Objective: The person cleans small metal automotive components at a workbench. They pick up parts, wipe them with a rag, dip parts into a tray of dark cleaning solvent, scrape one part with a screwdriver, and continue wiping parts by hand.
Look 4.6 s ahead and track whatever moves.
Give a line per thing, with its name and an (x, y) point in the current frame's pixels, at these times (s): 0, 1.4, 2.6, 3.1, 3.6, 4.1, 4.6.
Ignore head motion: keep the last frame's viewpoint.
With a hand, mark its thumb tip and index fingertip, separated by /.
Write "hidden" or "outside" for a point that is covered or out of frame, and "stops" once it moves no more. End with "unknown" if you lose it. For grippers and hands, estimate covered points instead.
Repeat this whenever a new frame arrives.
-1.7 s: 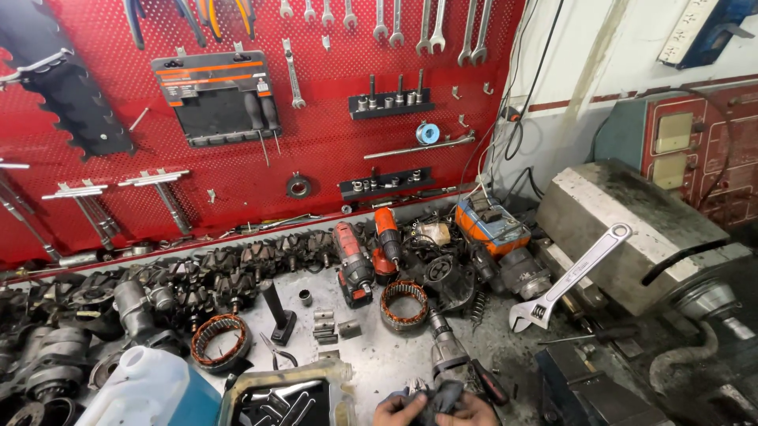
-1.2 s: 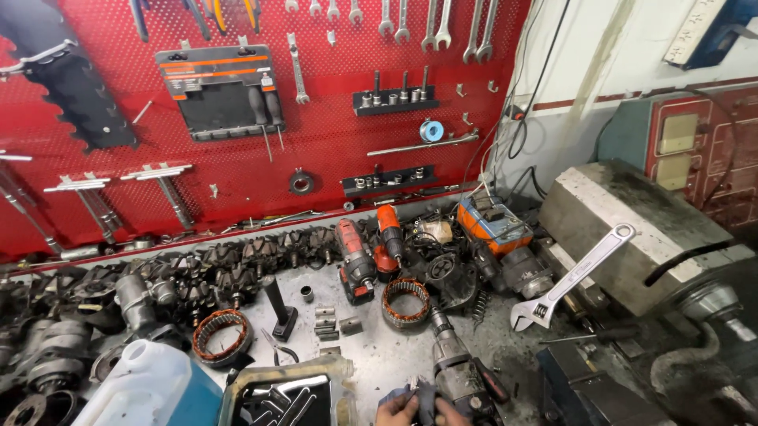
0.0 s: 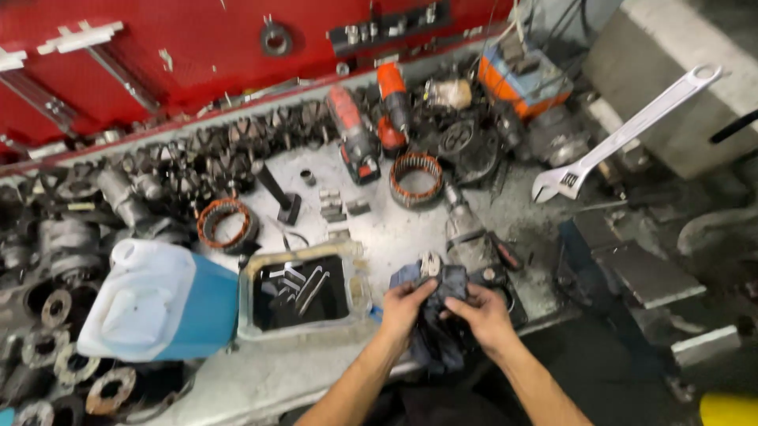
left hand: (433, 288)/(434, 295) (422, 306)/(434, 308) (428, 324)/(433, 325) (411, 313)/(430, 323) (435, 343)/(431, 310) (422, 329)/(403, 291) (416, 326)/(413, 303)
right hand: (450, 303)/(445, 294) (430, 325)/(445, 311) (458, 313)/(451, 301) (444, 306)/(440, 299) (443, 302)/(436, 289) (482, 298)/(476, 294) (456, 323)/(463, 297)

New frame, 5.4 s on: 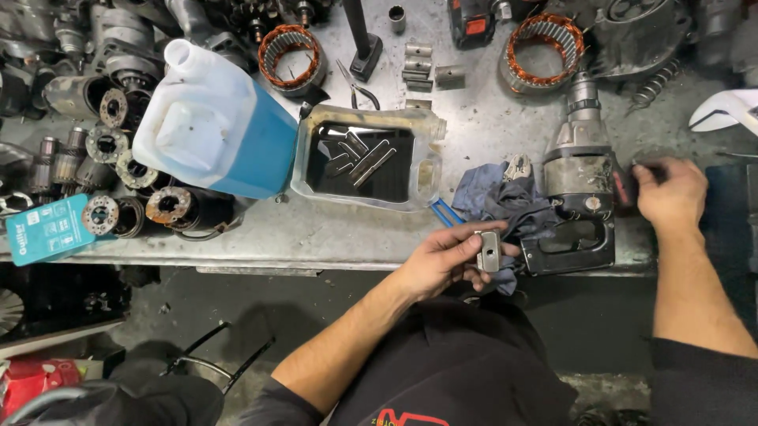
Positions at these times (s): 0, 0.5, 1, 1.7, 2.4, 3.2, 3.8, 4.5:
small curved metal block with a hole: (488, 251) (508, 247) (521, 249) (528, 251) (534, 253) (540, 253) (530, 256) (544, 228)
small metal screw: hidden (524, 246) (530, 254) (539, 259) (540, 262) (545, 265) (535, 271) (554, 236)
left hand: (475, 237)/(503, 224) (501, 236)/(521, 224) (518, 249)/(532, 230) (525, 253)/(534, 229) (528, 270)/(536, 236) (532, 271)/(542, 239) (523, 271)/(538, 244) (534, 245)/(542, 215)
right hand: (637, 173)/(645, 169) (546, 250)/(546, 234) (538, 266)/(537, 255) (547, 261)/(542, 253) (552, 268)/(543, 259) (553, 272)/(550, 262) (544, 275)/(542, 266) (558, 244)/(565, 230)

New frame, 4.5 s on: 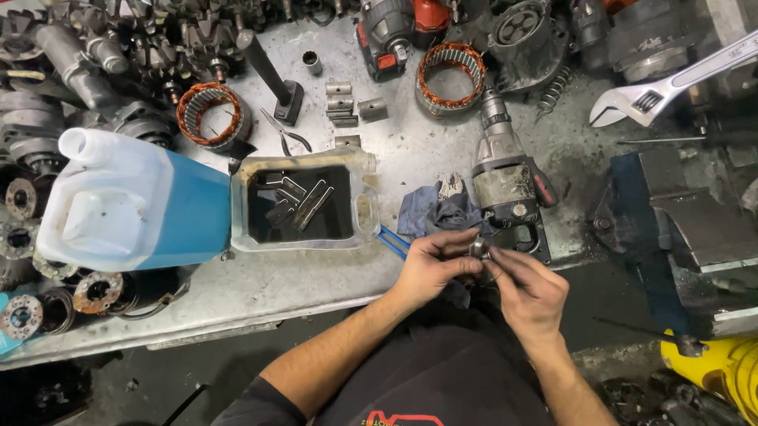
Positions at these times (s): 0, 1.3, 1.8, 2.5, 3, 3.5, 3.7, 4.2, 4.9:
small curved metal block with a hole: (478, 247) (492, 269) (491, 277) stops
small metal screw: (487, 254) hidden hidden hidden (506, 287) (504, 288) stops
left hand: (474, 264)/(476, 233) (485, 285)/(493, 254) (487, 295)/(492, 260) (491, 290)/(497, 265) (489, 290)/(495, 261) (484, 298)/(492, 266) (485, 304)/(493, 269) (480, 290)/(487, 259) (486, 299)/(492, 262)
right hand: (492, 262)/(495, 247) (505, 288)/(506, 275) (504, 288)/(507, 275) (507, 290)/(514, 287) (505, 292)/(508, 285) (499, 293)/(503, 288) (502, 289)/(501, 286) (505, 298)/(508, 277) (505, 297)/(507, 285)

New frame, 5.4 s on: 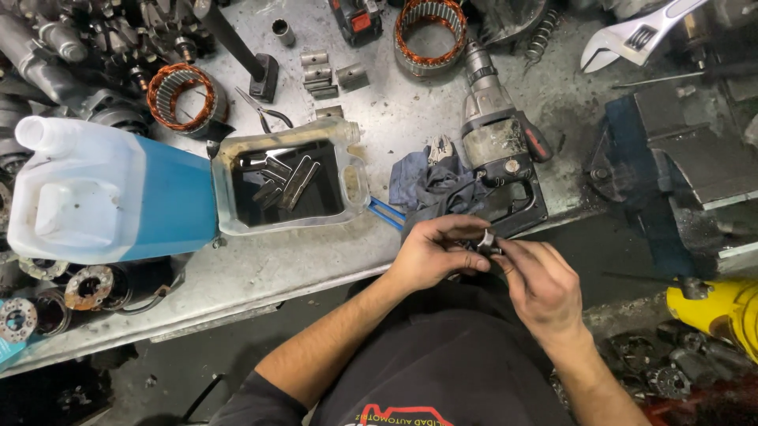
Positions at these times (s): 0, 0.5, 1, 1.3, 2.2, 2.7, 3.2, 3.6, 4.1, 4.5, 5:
small curved metal block with a hole: (486, 240) (486, 243) (483, 244) (488, 247) (485, 239) (486, 243) (485, 250) (485, 252) (486, 250) (487, 251) (466, 244)
small metal screw: (495, 250) (494, 251) (495, 256) (496, 259) (496, 244) (497, 252) (495, 259) hidden hidden hidden (479, 251)
left hand: (482, 262)/(486, 225) (482, 265)/(486, 228) (480, 265)/(485, 229) (480, 261)/(491, 230) (485, 257)/(487, 224) (482, 256)/(490, 229) (481, 264)/(488, 233) (479, 268)/(485, 236) (483, 269)/(489, 237) (483, 271)/(484, 234) (467, 255)/(474, 233)
right hand: (502, 255)/(503, 238) (497, 255)/(500, 244) (496, 251)/(495, 250) (498, 261)/(499, 252) (502, 253)/(503, 241) (500, 258)/(508, 258) (498, 262)/(501, 249) (501, 255)/(499, 258) (497, 257)/(499, 256) (497, 249)/(492, 261) (482, 257)/(485, 238)

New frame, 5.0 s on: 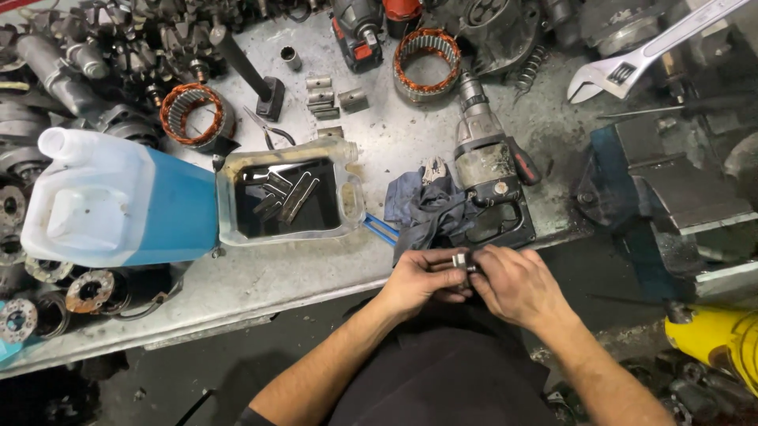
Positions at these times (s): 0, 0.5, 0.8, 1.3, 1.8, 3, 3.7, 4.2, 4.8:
small curved metal block with a hole: (459, 262) (459, 263) (438, 240) (411, 241) (423, 236) hidden hidden (433, 241) (429, 240)
small metal screw: (471, 269) (469, 267) (454, 247) (417, 239) (433, 237) hidden hidden hidden hidden
long screwdriver with black and red handle: (523, 162) (523, 162) (531, 164) (550, 213) (578, 285) (542, 307) (529, 327) (549, 327) (541, 326)
left hand: (460, 272)/(468, 251) (460, 273)/(462, 248) (426, 228)/(444, 224) (404, 214)/(419, 220) (414, 211)/(430, 219) (424, 228)/(430, 221) (433, 226)/(434, 228) (441, 243)/(443, 243) (436, 244)/(438, 243)
right hand: (475, 274)/(477, 256) (491, 261)/(488, 262) (532, 164)/(550, 153) unknown

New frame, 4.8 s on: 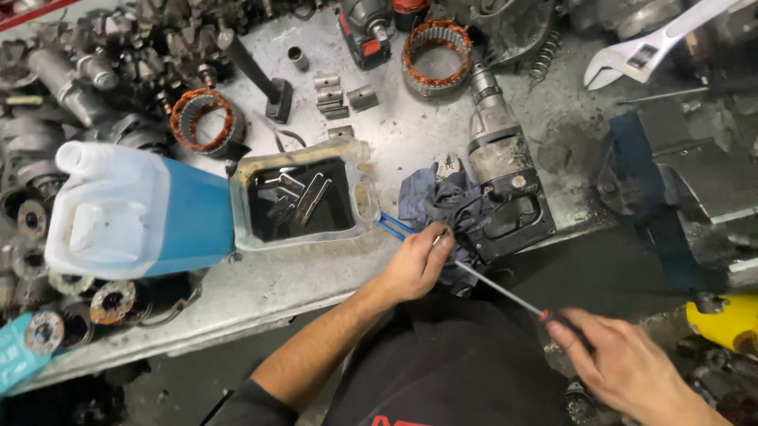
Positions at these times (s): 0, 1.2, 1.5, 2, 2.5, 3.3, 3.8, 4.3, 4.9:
small curved metal block with a hole: (439, 239) hidden hidden hidden hidden hidden hidden hidden (453, 268)
long screwdriver with black and red handle: (557, 323) (550, 327) (536, 346) (554, 327) (548, 335) (565, 324) (567, 319) (556, 335) (573, 318)
left hand: (447, 243)/(448, 242) (439, 239)/(440, 258) (438, 240)/(436, 259) (450, 236)/(448, 255) (447, 242)/(445, 264) (457, 227)/(455, 254) (459, 237)/(456, 261) (456, 232)/(455, 258) (456, 232)/(474, 253)
right hand: (554, 330)/(560, 317) (541, 344)/(560, 320) (551, 348)/(564, 335) (546, 337)/(557, 312) (542, 353)/(544, 341) (552, 345)/(567, 317) (559, 339)/(565, 312) (555, 336)/(560, 325) (567, 331)/(570, 311)

